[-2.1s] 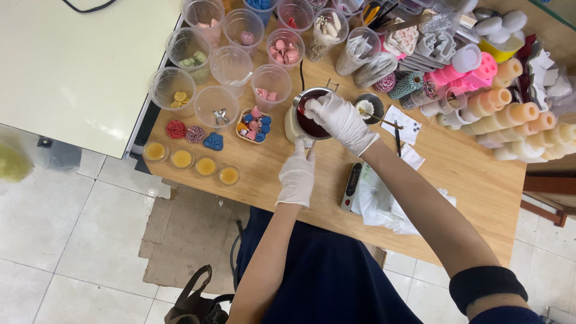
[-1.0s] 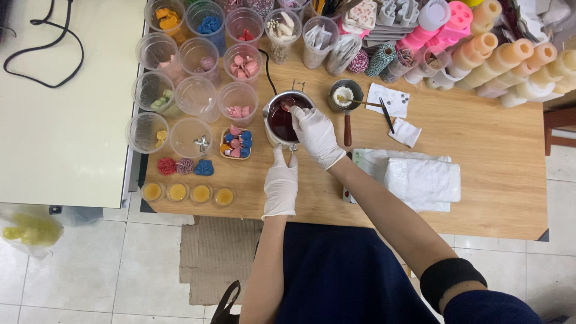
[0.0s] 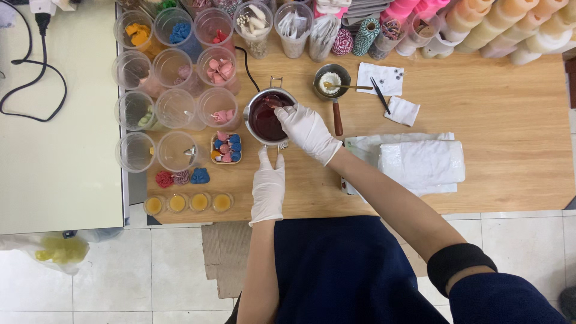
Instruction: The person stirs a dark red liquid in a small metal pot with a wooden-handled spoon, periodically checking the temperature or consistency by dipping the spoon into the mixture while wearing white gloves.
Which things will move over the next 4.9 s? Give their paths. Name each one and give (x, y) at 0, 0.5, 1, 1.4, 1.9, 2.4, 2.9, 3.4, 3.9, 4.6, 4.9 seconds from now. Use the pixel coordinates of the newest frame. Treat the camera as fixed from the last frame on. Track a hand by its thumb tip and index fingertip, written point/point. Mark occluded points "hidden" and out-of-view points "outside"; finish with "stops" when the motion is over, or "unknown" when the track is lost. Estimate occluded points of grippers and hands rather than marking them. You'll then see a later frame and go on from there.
small metal stirring spoon: (275, 107) (275, 116) (271, 124) (267, 134) (269, 111) (268, 115) (266, 119) (268, 126) (265, 121) (271, 125) (264, 113)
left hand: (280, 157)/(263, 148) (280, 158)/(263, 148) (279, 158)/(263, 149) (279, 158)/(261, 148) (278, 158)/(261, 148) (279, 158)/(262, 148) (280, 158)/(262, 147) (270, 159)/(254, 145) (262, 158)/(249, 143) stops
right hand: (285, 122)/(279, 111) (287, 133)/(279, 121) (280, 131)/(273, 122) (284, 137)/(271, 132) (281, 126)/(271, 113) (280, 127)/(270, 116) (280, 132)/(269, 122) (283, 135)/(270, 130) (283, 130)/(269, 127) (291, 130)/(276, 130) (281, 126)/(268, 120)

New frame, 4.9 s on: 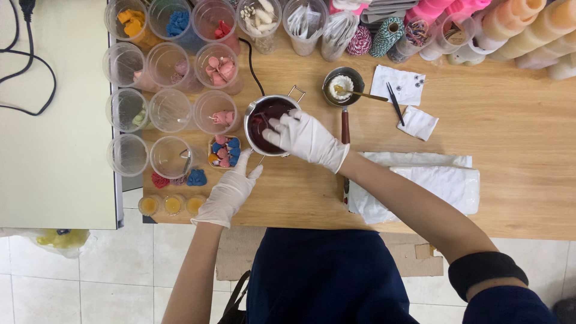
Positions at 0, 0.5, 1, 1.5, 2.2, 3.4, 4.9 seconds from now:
small metal stirring spoon: (265, 124) (266, 132) (266, 129) (266, 130) (270, 123) (275, 143) (285, 153)
small metal melting pot with wire handle: (273, 125) (275, 126) (274, 128) (275, 127) (275, 128) (280, 129) (285, 129)
right hand: (283, 140)/(268, 132) (286, 145)/(271, 140) (287, 141)/(271, 138) (287, 141)/(270, 137) (293, 135)/(277, 133) (297, 154)/(288, 151) (316, 163)/(305, 152)

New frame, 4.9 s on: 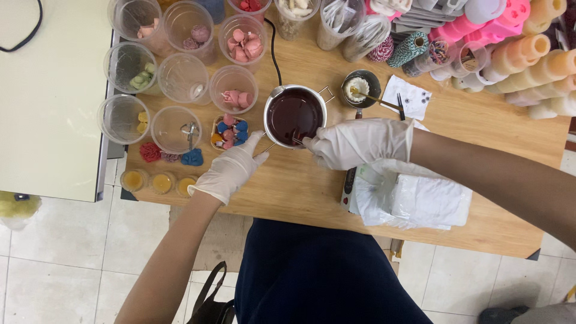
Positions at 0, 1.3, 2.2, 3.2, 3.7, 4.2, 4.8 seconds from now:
small metal stirring spoon: (300, 140) (295, 104) (301, 114) (301, 112) (296, 108) (299, 108) (307, 106)
left hand: (264, 155)/(259, 134) (277, 154)/(264, 132) stops
right hand: (331, 155)/(320, 143) (304, 108)/(303, 101) (307, 108)/(308, 107) (303, 101)/(308, 105) (308, 104)/(306, 110) (307, 102)/(307, 107) (312, 99)/(312, 103)

